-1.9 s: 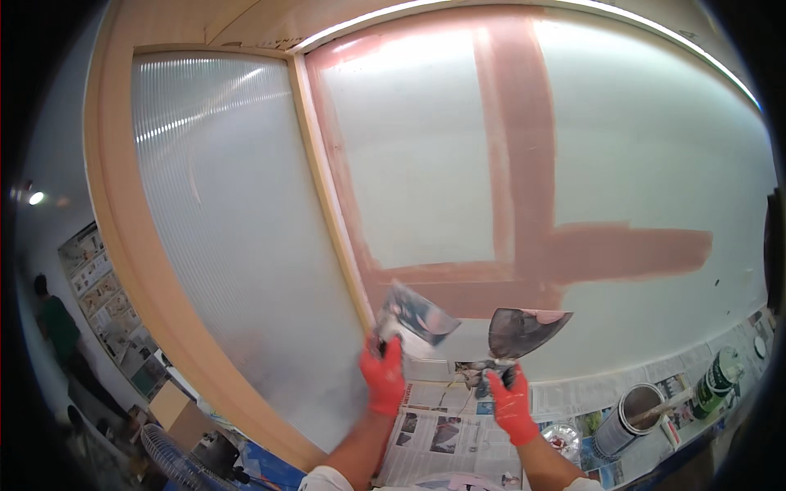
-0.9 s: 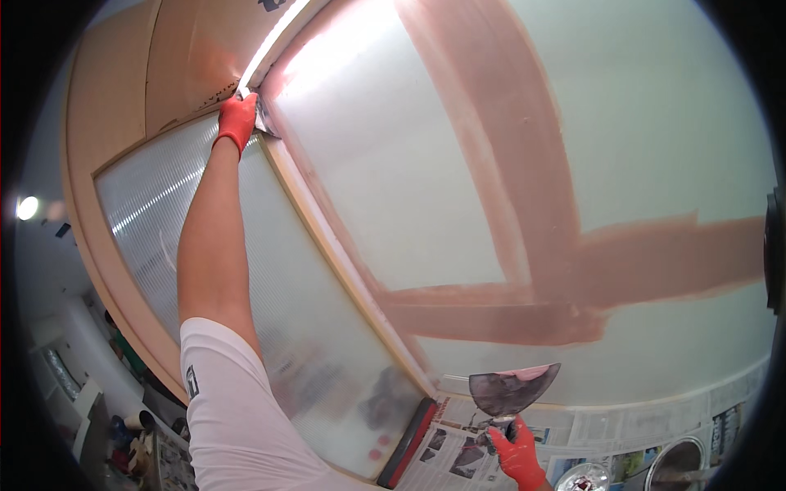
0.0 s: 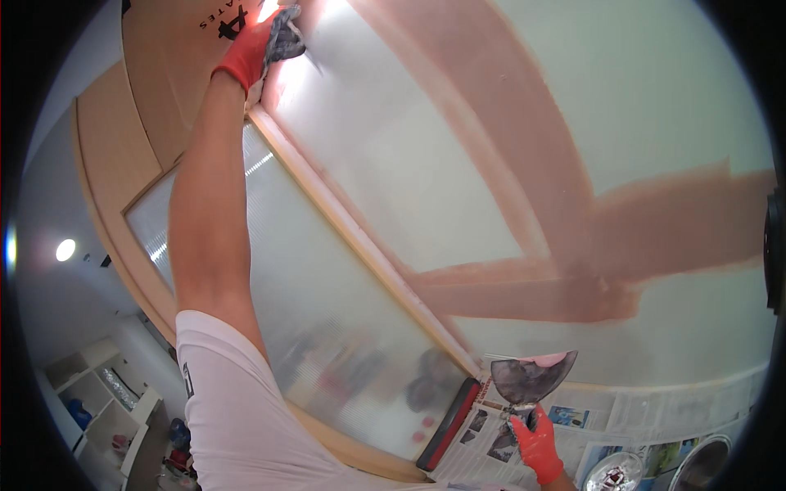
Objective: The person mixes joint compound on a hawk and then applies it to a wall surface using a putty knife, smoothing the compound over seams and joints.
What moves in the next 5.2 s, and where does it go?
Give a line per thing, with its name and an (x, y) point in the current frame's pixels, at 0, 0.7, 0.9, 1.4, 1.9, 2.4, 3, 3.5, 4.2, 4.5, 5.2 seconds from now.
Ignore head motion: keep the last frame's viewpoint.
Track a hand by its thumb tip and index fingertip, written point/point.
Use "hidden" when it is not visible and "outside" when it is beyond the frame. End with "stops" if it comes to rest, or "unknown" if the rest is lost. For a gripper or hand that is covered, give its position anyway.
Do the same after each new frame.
rectangular scraper with pale grip: (295, 42) (260, 129) (259, 125) (272, 91) (307, 38) (250, 124) (259, 113) (285, 54) (384, 306) (473, 401) (442, 397)
wide putty knife with rounded shoulders and handle: (529, 383) (530, 382) (531, 382) (528, 382) (522, 383) (525, 384) (528, 383) (522, 384) (537, 382) (493, 389) (464, 405)
left hand: (286, 15)/(300, 14) (242, 106)/(251, 117) (245, 99)/(251, 111) (261, 65)/(268, 68) (281, 1)/outside (235, 102)/(243, 111) (254, 86)/(256, 94) (271, 22)/(278, 30) (352, 302)/(366, 284) (452, 384)/(474, 372) (410, 394)/(451, 377)
right hand: (513, 420)/(518, 409) (515, 418)/(519, 407) (515, 417)/(520, 405) (511, 419)/(516, 405) (507, 423)/(510, 410) (512, 420)/(515, 407) (514, 418)/(518, 404) (508, 422)/(511, 408) (524, 418)/(532, 403) (517, 418)/(511, 395) (500, 451)/(480, 425)

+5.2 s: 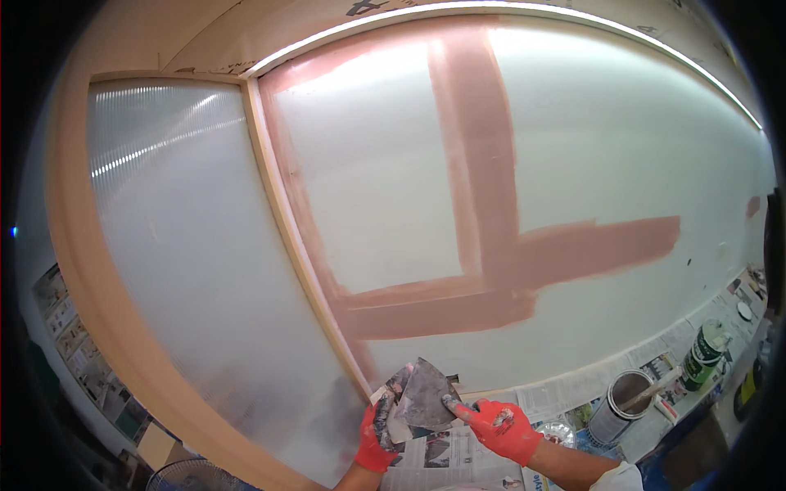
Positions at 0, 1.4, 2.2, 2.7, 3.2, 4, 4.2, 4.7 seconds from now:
rectangular scraper with pale grip: (398, 403) (430, 420) (519, 390) (560, 364) (529, 341) (485, 399) (539, 350) (545, 349)
wide putty knife with rounded shoulders and handle: (430, 399) (508, 372) (440, 381) (430, 399) (452, 399) (404, 356) (452, 395) (494, 393)
left hand: (371, 404)/(396, 386) (409, 406)/(430, 393) (464, 423)/(458, 404) (413, 433)/(401, 410) (422, 435)/(426, 417) (377, 409)/(399, 394) (419, 425)/(440, 428) (459, 425)/(472, 432)
right hand: (476, 426)/(454, 408) (501, 412)/(501, 394) (513, 418)/(518, 401) (580, 362)/(567, 351) (514, 380)/(551, 358) (505, 410)/(497, 391) (523, 389)/(550, 359) (516, 393)/(539, 372)

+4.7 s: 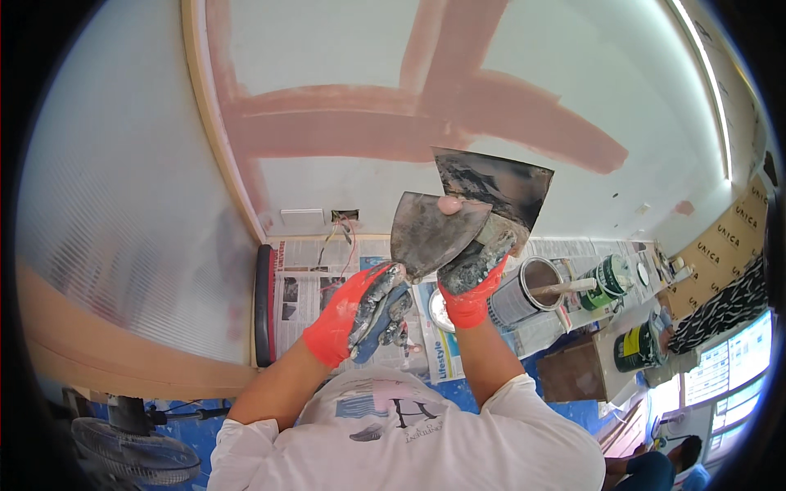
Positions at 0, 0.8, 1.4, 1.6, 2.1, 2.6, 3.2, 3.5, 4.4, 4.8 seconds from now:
rectangular scraper with pale grip: (495, 199) (496, 218) (491, 192) (450, 227) (465, 220) (445, 246) (418, 229) (411, 230) (390, 202) (305, 251)
wide putty knife with rounded shoulders and handle: (430, 237) (439, 213) (442, 220) (429, 188) (443, 290) (378, 186) (360, 206) (364, 233) (257, 205) (282, 244)
left hand: (383, 273)/(398, 285) (392, 241)/(403, 255) (398, 243)/(404, 260) (384, 215)/(402, 231) (383, 327)/(400, 299) (352, 235)/(353, 210) (336, 279)/(347, 252) (336, 305)/(351, 277) (256, 284)/(263, 271) (294, 277)/(282, 259)
right hand: (449, 243)/(485, 223) (454, 258)/(487, 243) (463, 246)/(474, 226) (434, 261)/(447, 229) (466, 232)/(447, 221) (461, 245)/(458, 242) (434, 224)/(437, 208) (416, 234)/(421, 210) (401, 229)/(395, 205) (340, 259)/(323, 236)

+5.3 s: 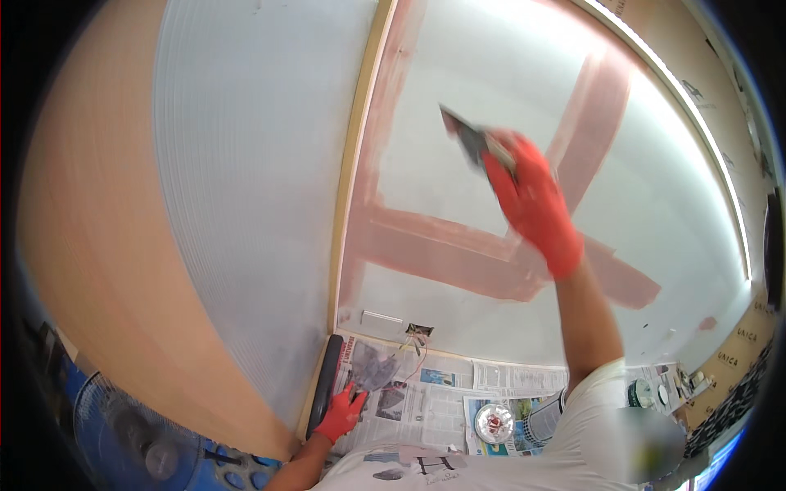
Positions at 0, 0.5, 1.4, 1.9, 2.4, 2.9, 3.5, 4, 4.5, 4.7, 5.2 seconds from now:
rectangular scraper with pale grip: (473, 140) (420, 74) (404, 85) (411, 35) (455, 74) (436, 349) (455, 359) (435, 392) (490, 328) (523, 295) (518, 287)
wide putty knife with rounded shoulders and handle: (370, 369) (369, 387) (368, 384) (370, 385) (374, 387) (415, 386) (420, 396) (410, 378) (359, 408) (346, 409) (343, 408)
left hand: (365, 403)/(358, 385) (364, 407)/(357, 400) (365, 403)/(357, 397) (368, 405)/(361, 398) (372, 405)/(367, 400) (372, 398)/(388, 406) (353, 427)/(389, 413) (392, 406)/(388, 391) (354, 434)/(345, 419) (338, 435)/(336, 422) (335, 426)/(327, 421)
right hand: (492, 158)/(484, 137) (412, 91)/(410, 80) (423, 96)/(423, 100) (426, 45)/(429, 50) (491, 77)/(476, 78) (475, 369)/(438, 360) (484, 376)/(454, 370) (457, 389)/(444, 384) (495, 339)/(501, 323) (513, 307)/(528, 296) (507, 293)/(524, 286)

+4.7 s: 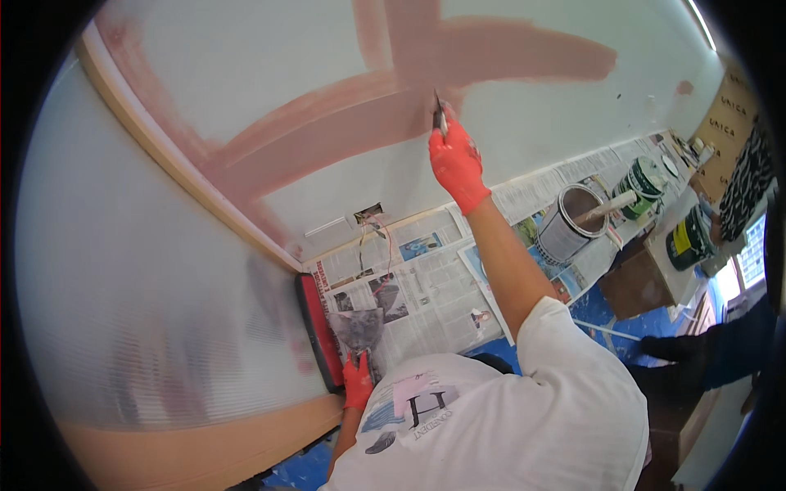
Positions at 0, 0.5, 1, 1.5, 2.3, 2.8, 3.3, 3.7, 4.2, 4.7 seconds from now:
rectangular scraper with pale grip: (440, 117) (427, 110) (419, 110) (435, 118) (359, 11) (352, 62) (422, 25) (424, 127) (421, 12) (408, 97)
right hand: (435, 135)/(448, 113) (417, 125)/(434, 105) (402, 132)/(421, 102) (420, 121)/(422, 122) (332, 43)/(347, 23) (345, 93)/(368, 62) (439, 50)/(416, 28) (429, 149)/(411, 129) (444, 32)/(415, 7) (422, 123)/(396, 100)

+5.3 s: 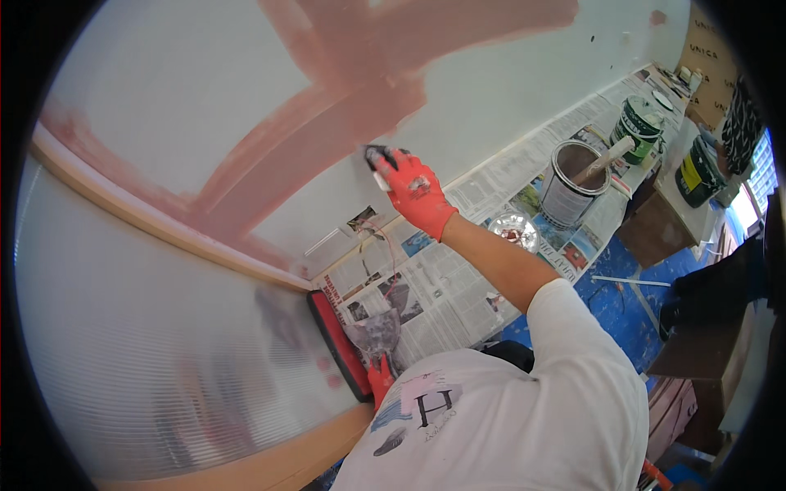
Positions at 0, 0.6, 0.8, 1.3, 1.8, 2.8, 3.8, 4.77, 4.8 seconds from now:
rectangular scraper with pale grip: (382, 163) (368, 133) (404, 128) (337, 150) (416, 132) (378, 327) (386, 119) (400, 305) (404, 288)
wide putty knife with rounded shoulders and handle: (375, 336) (379, 333) (374, 339) (379, 339) (379, 336) (380, 344) (355, 338) (309, 366) (310, 386)
left hand: (383, 367)/(382, 352) (388, 358)/(381, 346) (385, 366)/(379, 355) (386, 360)/(384, 358) (391, 362)/(385, 354) (371, 366)/(383, 372) (360, 375)/(367, 372) (314, 407)/(338, 401) (306, 411)/(331, 403)
right hand: (392, 186)/(375, 155) (369, 154)/(377, 122) (396, 147)/(409, 120) (328, 179)/(338, 140) (410, 146)/(420, 128) (408, 346)/(371, 335) (377, 142)/(388, 111) (426, 291)/(389, 293) (431, 279)/(397, 280)

